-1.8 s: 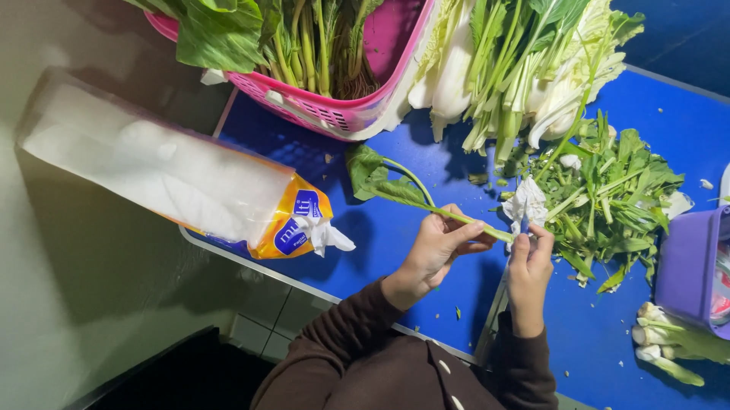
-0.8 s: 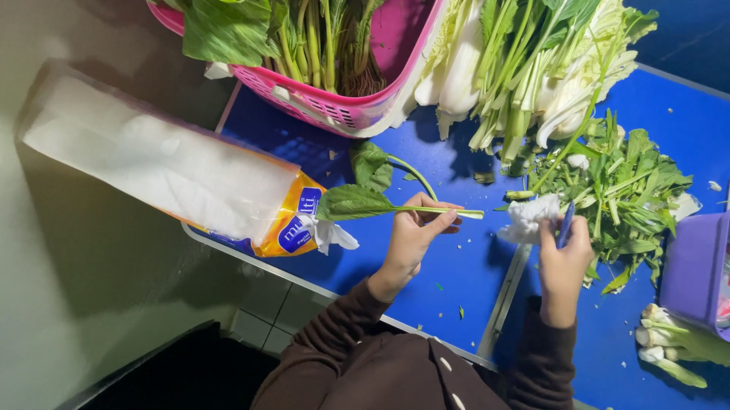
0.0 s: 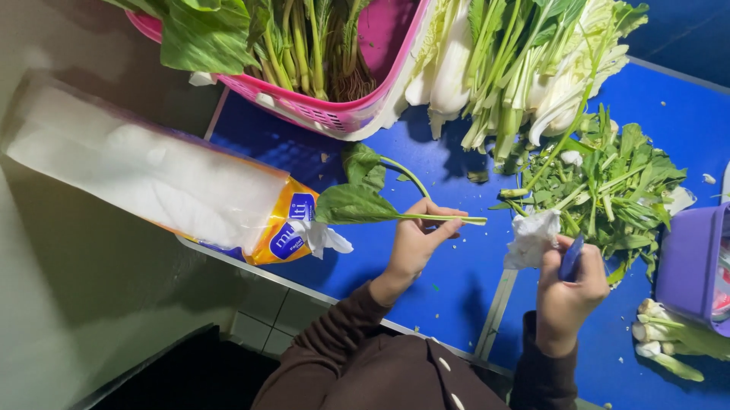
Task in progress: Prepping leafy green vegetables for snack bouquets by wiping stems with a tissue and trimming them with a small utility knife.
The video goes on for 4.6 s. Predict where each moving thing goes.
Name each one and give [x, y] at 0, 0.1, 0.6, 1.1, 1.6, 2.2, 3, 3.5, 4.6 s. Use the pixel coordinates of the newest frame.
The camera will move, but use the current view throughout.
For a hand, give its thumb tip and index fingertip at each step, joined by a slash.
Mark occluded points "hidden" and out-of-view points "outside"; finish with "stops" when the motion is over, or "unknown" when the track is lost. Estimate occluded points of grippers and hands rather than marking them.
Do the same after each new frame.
green leaf with straight stem: [399, 216] [410, 225] [410, 233] [405, 232] [414, 237] [410, 235] [416, 236] [419, 235] [421, 204]
crumpled white tissue: [533, 237] [498, 237] [480, 234] [507, 249] [485, 258] [504, 254] [495, 254] stops
blue utility knife: [571, 257] [530, 259] [488, 253] [528, 248] [508, 253] [533, 257] [520, 247] [520, 258] [531, 260]
left hand: [461, 220]/[451, 222] [476, 233]/[462, 232] [470, 241]/[473, 243] [467, 235]/[461, 240] [479, 240]/[471, 241] [473, 232]/[465, 235] [478, 236]/[472, 237] [483, 236]/[474, 237] [471, 227]/[466, 225]
right hand: [560, 251]/[561, 242] [507, 240]/[514, 239] [497, 244]/[488, 244] [521, 249]/[523, 243] [486, 238]/[496, 240] [506, 238]/[517, 249] [507, 234]/[515, 244] [498, 243]/[505, 247] [512, 247]/[514, 247]

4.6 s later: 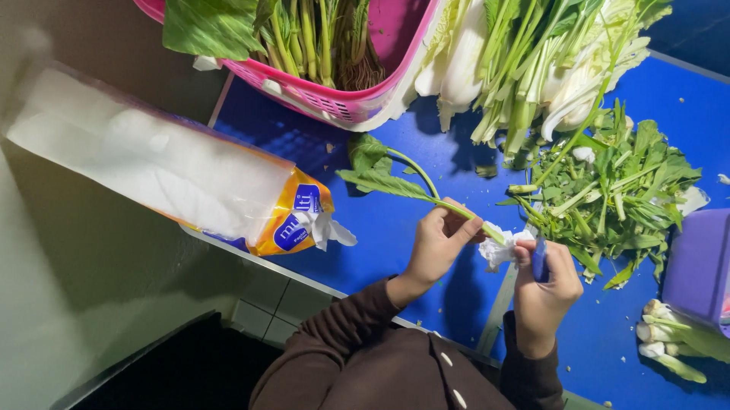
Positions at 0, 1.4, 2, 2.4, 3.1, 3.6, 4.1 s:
green leaf with straight stem: [428, 197] [426, 178] [455, 175] [471, 179] [502, 179] [495, 179] [509, 189]
crumpled white tissue: [502, 246] [494, 245] [478, 262] [486, 265] [505, 244] [490, 270] [508, 234]
blue utility knife: [540, 257] [535, 256] [502, 255] [524, 256] [529, 243] [513, 257] [532, 266]
left hand: [479, 221]/[474, 219] [482, 227]/[483, 213] [483, 238]/[489, 215] [491, 245]/[495, 217] [490, 257]/[501, 222] [489, 251]/[499, 219] [486, 251]/[498, 226]
right hand: [521, 243]/[522, 243] [515, 249]/[515, 245] [490, 256]/[497, 262] [499, 252]/[500, 248] [504, 233]/[509, 236] [499, 252]/[503, 253] [523, 245]/[512, 240]

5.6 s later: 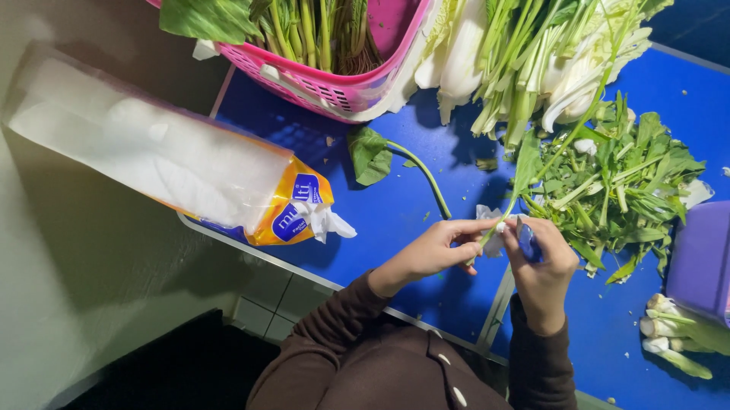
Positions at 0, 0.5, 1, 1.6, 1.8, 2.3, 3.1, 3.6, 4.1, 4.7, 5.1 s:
green leaf with straight stem: [516, 194] [534, 198] [535, 204] [535, 218] [536, 223] [496, 249] [495, 252] [507, 247] [497, 252] [468, 219] [487, 192]
crumpled white tissue: [493, 230] [494, 250] [520, 236] [538, 237] stops
blue utility knife: [527, 240] [541, 233] [591, 234] [571, 235] [579, 242] [552, 247] [548, 267] [557, 282] [551, 278] [516, 258] [515, 240]
left hand: [480, 248]/[499, 220] [480, 248]/[506, 219] [483, 257]/[505, 233] [483, 278]/[509, 260] [488, 273]/[498, 236] [483, 225]/[487, 234] [485, 233]/[496, 213] [485, 247]/[497, 244] [484, 238]/[495, 213] [457, 208]/[460, 195] [447, 198]/[443, 169]
right hand: [501, 224]/[510, 221] [514, 224]/[516, 227] [562, 218]/[563, 222] [539, 222]/[535, 216] [541, 228]/[541, 235] [517, 241]/[517, 243] [513, 252]/[530, 259] [519, 264]/[519, 262] [516, 261]/[515, 254] [484, 259]/[479, 236] [477, 236]/[483, 218]

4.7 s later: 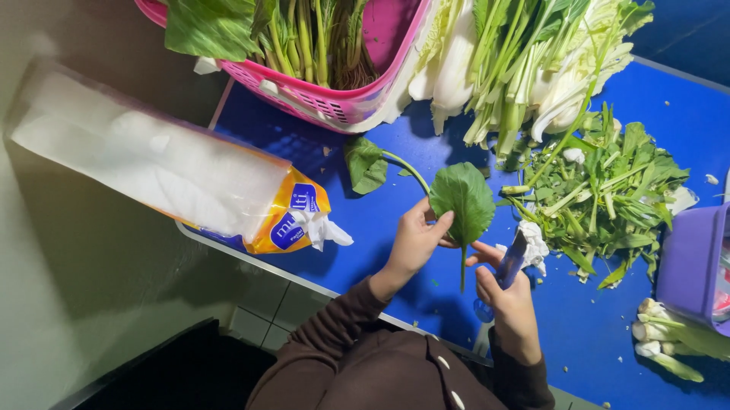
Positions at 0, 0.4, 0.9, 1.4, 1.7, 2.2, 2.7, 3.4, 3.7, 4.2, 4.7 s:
green leaf with straight stem: [463, 225] [481, 199] hidden hidden hidden hidden hidden hidden hidden hidden hidden
green leaf with curved stem: [383, 157] [383, 157] [383, 157] [383, 157] [383, 157] [387, 158] [446, 219] [447, 211] [455, 212] [459, 213] [465, 214]
blue utility knife: [510, 263] [509, 245] [622, 20] [416, 150] [423, 148] [420, 161] [495, 273] [497, 259] [497, 271] [495, 278] [499, 259]
left hand: [452, 214]/[455, 202] [443, 205]/[438, 177] [424, 218]/[437, 203] [412, 227]/[422, 222] [412, 222]/[423, 218] [406, 211]/[412, 200] [467, 216]/[463, 193] [463, 226]/[451, 186] [465, 244]/[462, 195] [466, 245]/[462, 189] [469, 244]/[467, 196]
right hand: [479, 264]/[474, 242] [472, 241]/[478, 224] [571, 30]/outside [412, 166]/[421, 156] [418, 159]/[424, 159] [420, 175]/[431, 172] [466, 275]/[465, 276] [509, 252]/[506, 227] [513, 264]/[477, 242] [503, 268]/[492, 232] [502, 268]/[502, 235]

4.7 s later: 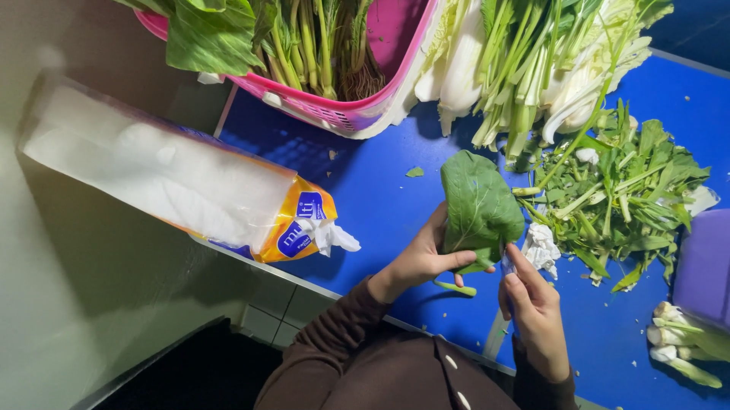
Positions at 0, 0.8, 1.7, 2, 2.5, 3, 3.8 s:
green leaf with curved stem: [472, 225] [455, 228] [464, 234] [492, 265] [520, 241] [530, 218] [467, 181]
blue utility knife: [508, 268] [603, 270] [557, 261] [545, 259] [607, 251] [650, 251] [508, 255]
left hand: [477, 255]/[475, 205] [461, 256]/[452, 187] [466, 264]/[464, 195] [478, 275]/[498, 232] [479, 276]/[461, 262] [477, 266]/[484, 260] [471, 246]/[446, 182]
right hand: [511, 278]/[511, 244] [638, 248]/[679, 236] [567, 265]/[560, 218] [530, 258]/[522, 242] [585, 232]/[600, 232] [643, 226]/[651, 204] [502, 271]/[517, 259]

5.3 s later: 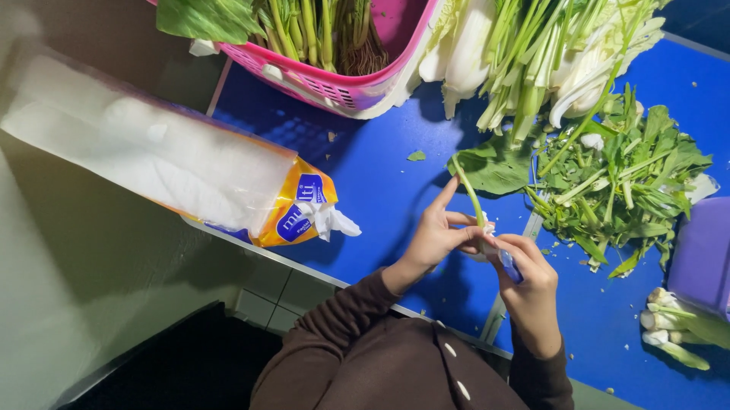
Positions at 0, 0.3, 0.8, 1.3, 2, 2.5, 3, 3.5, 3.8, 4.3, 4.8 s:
green leaf with curved stem: [477, 169] [478, 170] [477, 168] [480, 169] [488, 169] [481, 169] [480, 168] [484, 169] [479, 168] [573, 117] hidden
crumpled white tissue: [487, 233] [483, 258] [475, 272] [480, 294] [490, 270] [494, 250] [490, 268] [502, 258] [510, 270] [560, 289] [588, 286]
blue utility knife: [509, 265] [518, 262] [499, 268] [532, 268] [535, 249] [510, 268] [503, 270] [515, 263] [537, 262] [568, 271] [561, 274]
left hand: [487, 232]/[459, 175] [493, 241]/[467, 181] [481, 216]/[457, 166] [487, 227]/[466, 170] [495, 237]/[481, 178] [490, 229]/[469, 176] [487, 221]/[466, 168] [493, 226]/[474, 173] [485, 219]/[465, 167] [600, 142]/[592, 38] [603, 46]/[686, 8]
right hand: [486, 249]/[487, 241] [491, 248]/[492, 246] [482, 257]/[486, 259] [506, 260]/[505, 265] [494, 241]/[500, 240] [491, 242]/[493, 239] [508, 269]/[494, 255] [503, 247]/[503, 241] [523, 254]/[517, 248] [547, 262]/[562, 237] [543, 269]/[550, 244]

